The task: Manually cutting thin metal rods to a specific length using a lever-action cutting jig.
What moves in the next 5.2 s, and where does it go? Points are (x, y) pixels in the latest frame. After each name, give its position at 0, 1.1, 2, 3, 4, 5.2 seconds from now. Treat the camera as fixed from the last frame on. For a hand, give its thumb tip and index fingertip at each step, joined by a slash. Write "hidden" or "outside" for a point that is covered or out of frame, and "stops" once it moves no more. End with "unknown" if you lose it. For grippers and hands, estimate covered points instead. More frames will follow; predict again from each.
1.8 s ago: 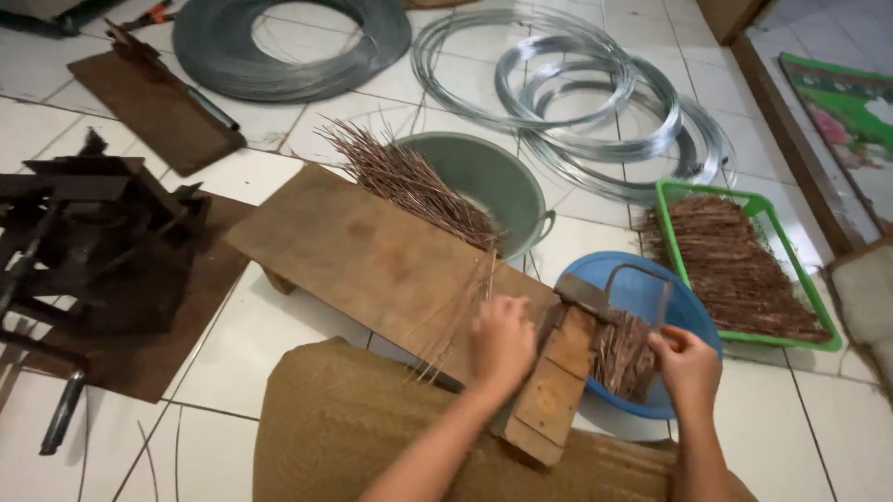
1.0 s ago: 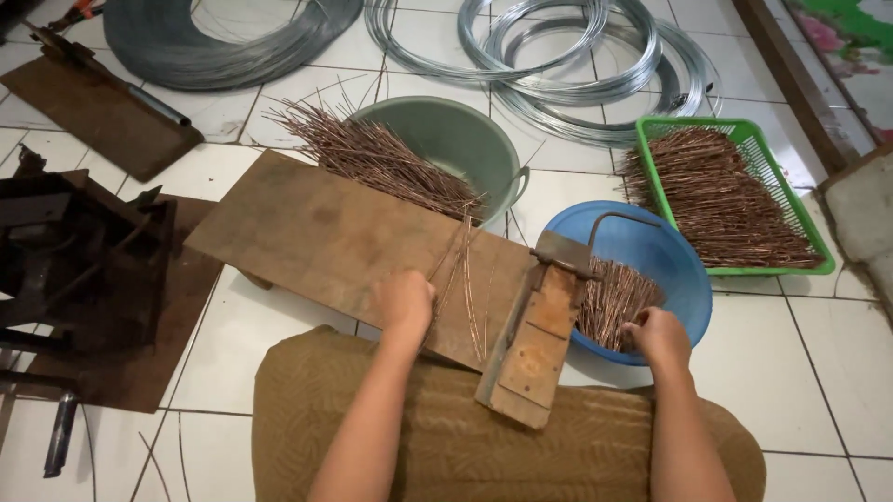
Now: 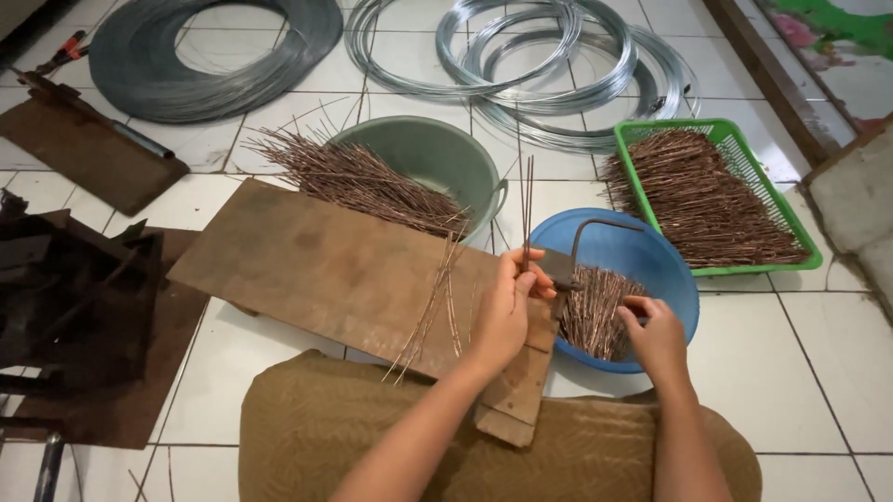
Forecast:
small bunch of thin copper rods: (526, 237) (531, 275) (591, 256) (582, 204) (558, 247) (556, 261)
left hand: (526, 272)/(540, 259) (543, 286)/(541, 270) (577, 275)/(589, 272) (593, 212)/(594, 200) (564, 257)/(561, 248) (539, 322)/(503, 282)
right hand: (618, 310)/(625, 303) (556, 325)/(533, 336) (562, 310)/(557, 315) (558, 253)/(563, 253) (567, 220)/(565, 216) (619, 232)/(618, 218)

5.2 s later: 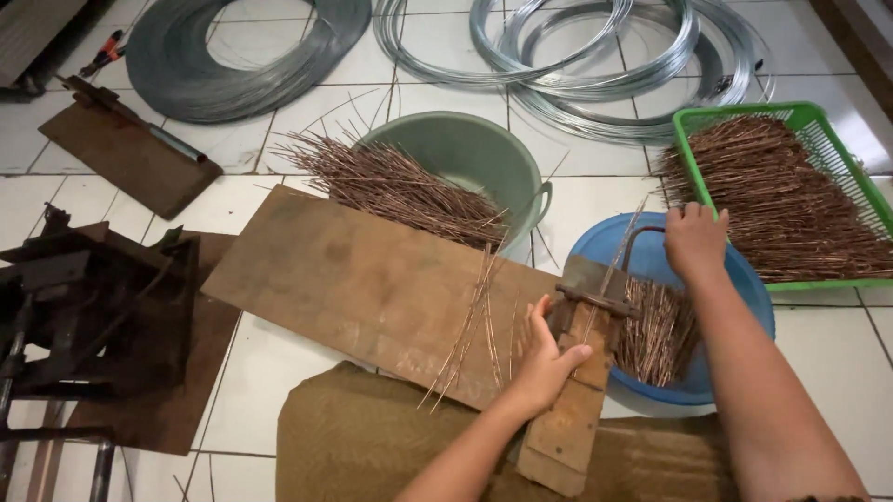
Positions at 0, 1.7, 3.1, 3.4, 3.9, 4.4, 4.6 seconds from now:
bent metal cutter lever: (636, 230) (700, 359) (636, 227) stops
small bunch of thin copper rods: (608, 279) (577, 360) (587, 341) (590, 335) (662, 256) (652, 328) hidden
left hand: (588, 348)/(545, 298) (587, 338)/(541, 294) (588, 337)/(554, 298) (579, 326)/(554, 298) (545, 321)/(529, 296) (466, 323)/(454, 321) (456, 321)/(456, 331)
right hand: (674, 232)/(673, 216) (810, 464)/(799, 422) (570, 387)/(587, 385) (588, 363)/(591, 359) (636, 285)/(651, 280) (644, 348)/(657, 350) (645, 347)/(663, 345)

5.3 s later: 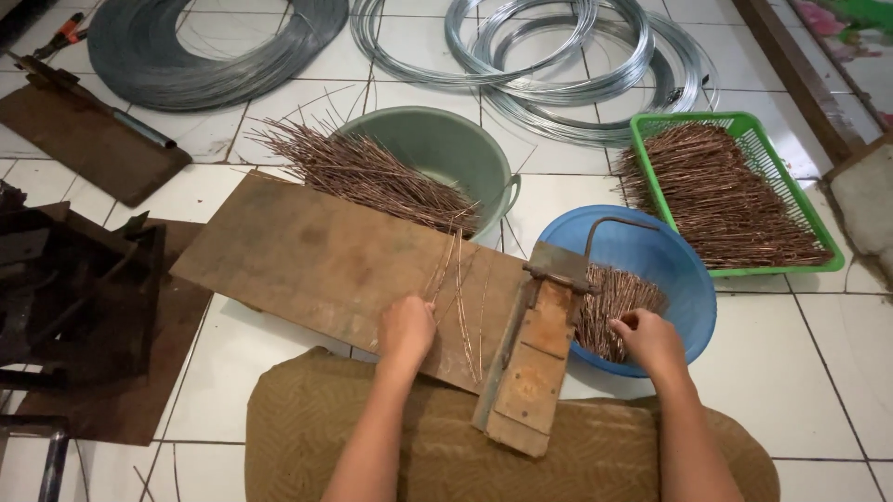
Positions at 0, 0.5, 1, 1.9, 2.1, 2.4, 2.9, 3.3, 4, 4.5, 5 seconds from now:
small bunch of thin copper rods: (437, 283) (434, 282) (428, 296) (526, 250) (567, 249) (563, 229) (547, 245) (540, 279) (595, 251) (616, 242) (624, 154)
left hand: (429, 306)/(424, 317) (425, 311)/(421, 324) (420, 319)/(415, 325) (539, 266)/(551, 248) (564, 276)/(576, 263) (556, 276)/(570, 260) (557, 279)/(570, 275) (549, 280)/(550, 272) (612, 293)/(615, 262) (618, 267)/(619, 261) (615, 183)/(617, 174)
right hand: (610, 324)/(623, 321) (606, 326)/(616, 324) (604, 328)/(615, 327) (602, 328)/(613, 320) (607, 330)/(613, 320) (612, 316)/(612, 307) (609, 313)/(605, 305) (592, 319)/(562, 328) (562, 328)/(560, 324) (581, 296)/(578, 295) (567, 238)/(566, 237)

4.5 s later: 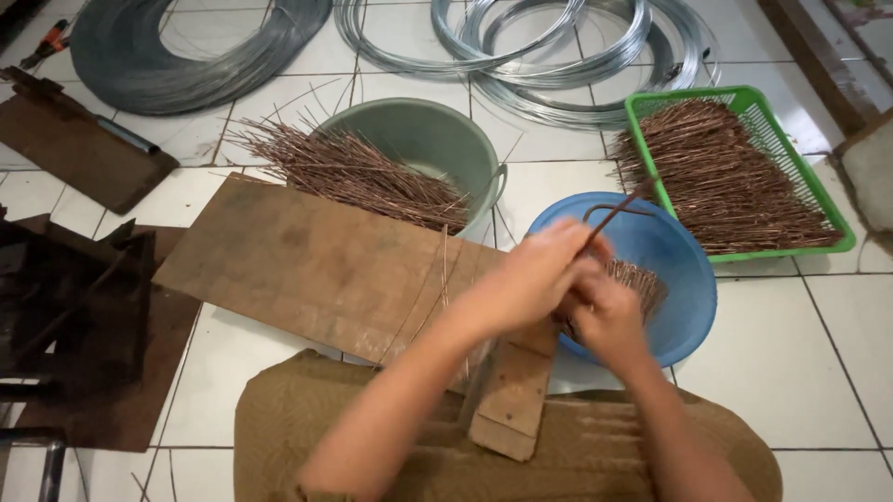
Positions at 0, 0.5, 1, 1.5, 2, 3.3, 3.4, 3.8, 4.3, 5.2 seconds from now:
bent metal cutter lever: (592, 208) (592, 208) (592, 208) (592, 208) (592, 208) (592, 208) (592, 208) (592, 208) (590, 208) (650, 165)
small bunch of thin copper rods: (597, 231) (608, 135) (553, 189) (567, 228) (553, 249) (556, 248) (556, 249) (557, 254) (551, 257) (527, 307)
left hand: (596, 260)/(597, 253) (599, 167)/(601, 157) (559, 183)/(561, 176) (573, 222)/(577, 213) (562, 242)/(561, 232) (545, 315)/(508, 274) (545, 314)/(508, 274) (545, 318)/(510, 275) (543, 319)/(509, 277) (530, 306)/(503, 273)
right hand: (565, 289)/(562, 288) (552, 228)/(551, 227) (583, 208)/(569, 219) (588, 209)/(581, 207) (565, 214)/(566, 209) (563, 222)/(568, 220) (562, 224)/(568, 222) (562, 226)/(567, 223) (598, 233)/(614, 210) (757, 130)/(754, 93)

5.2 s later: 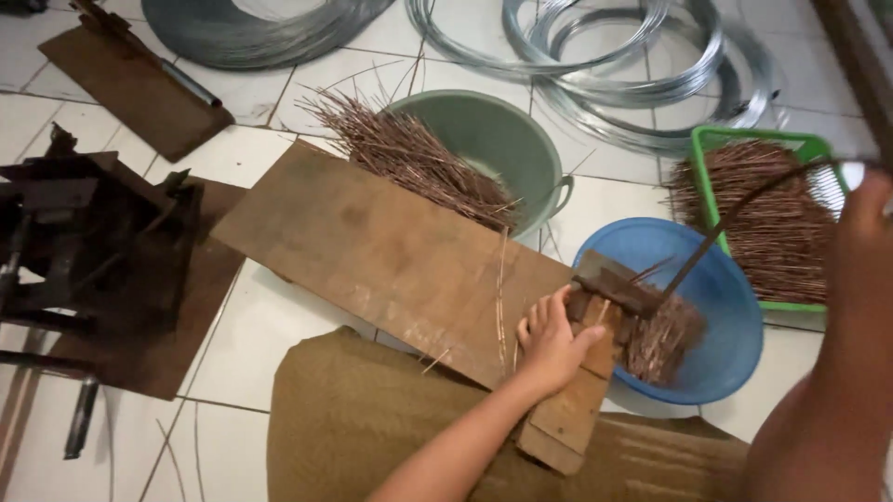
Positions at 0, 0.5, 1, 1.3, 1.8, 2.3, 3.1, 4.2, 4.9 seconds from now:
bent metal cutter lever: (739, 206) (612, 448) (688, 317) (770, 176) (646, 236) stops
small bunch of thin copper rods: (593, 328) (584, 357) (588, 352) (592, 349) (593, 343) (594, 344) (608, 265) (639, 324) hidden
small bunch of thin copper rods: hidden hidden hidden hidden hidden (472, 328) (472, 328) (472, 328) (479, 289)
left hand: (600, 327)/(569, 289) (601, 328)/(567, 291) (607, 328)/(567, 289) (604, 328)/(567, 290) (605, 322)/(569, 288) (610, 324)/(567, 290) (597, 312)/(570, 293) (547, 306)/(531, 278) (464, 301)/(462, 310)
right hand: (866, 191)/(873, 153) outside unknown

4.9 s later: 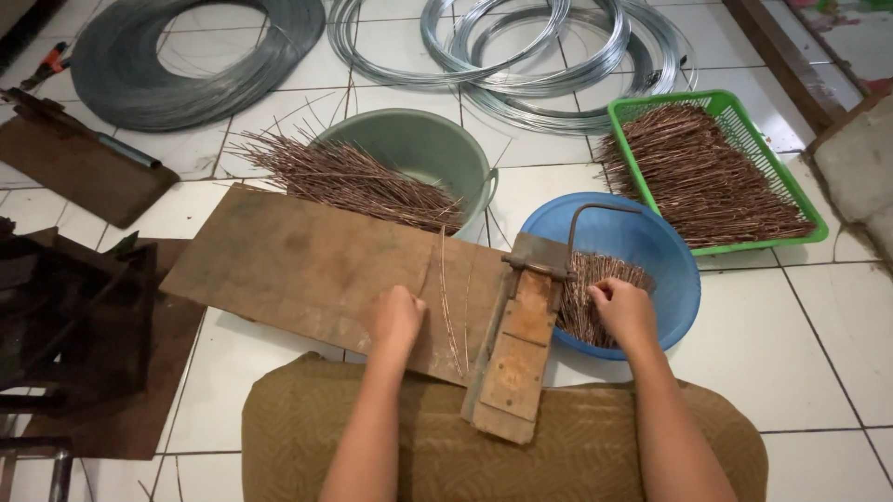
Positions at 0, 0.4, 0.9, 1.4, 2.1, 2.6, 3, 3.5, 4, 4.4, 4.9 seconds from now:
small bunch of thin copper rods: (421, 289) (432, 279) (430, 277) (412, 251) (521, 222) (493, 257) (503, 270) (537, 278) (565, 253) (579, 191) (587, 147)
left hand: (413, 303)/(414, 312) (442, 301)/(411, 287) (441, 311)/(425, 304) (418, 280)/(418, 283) (535, 248)/(542, 251) (496, 251)/(501, 245) (500, 260)/(505, 252) (541, 267)/(546, 260) (560, 276)/(572, 271) (589, 200)/(596, 188) (587, 176)/(585, 167)
right hand: (590, 292)/(590, 291) (589, 293)/(590, 292) (590, 295)/(591, 293) (586, 300)/(587, 296) (593, 295)/(591, 289) (558, 316)/(549, 291) (550, 328)/(536, 320) (546, 324)/(535, 330) (538, 309)/(535, 305) (561, 244)/(554, 246) (548, 227)/(547, 227)

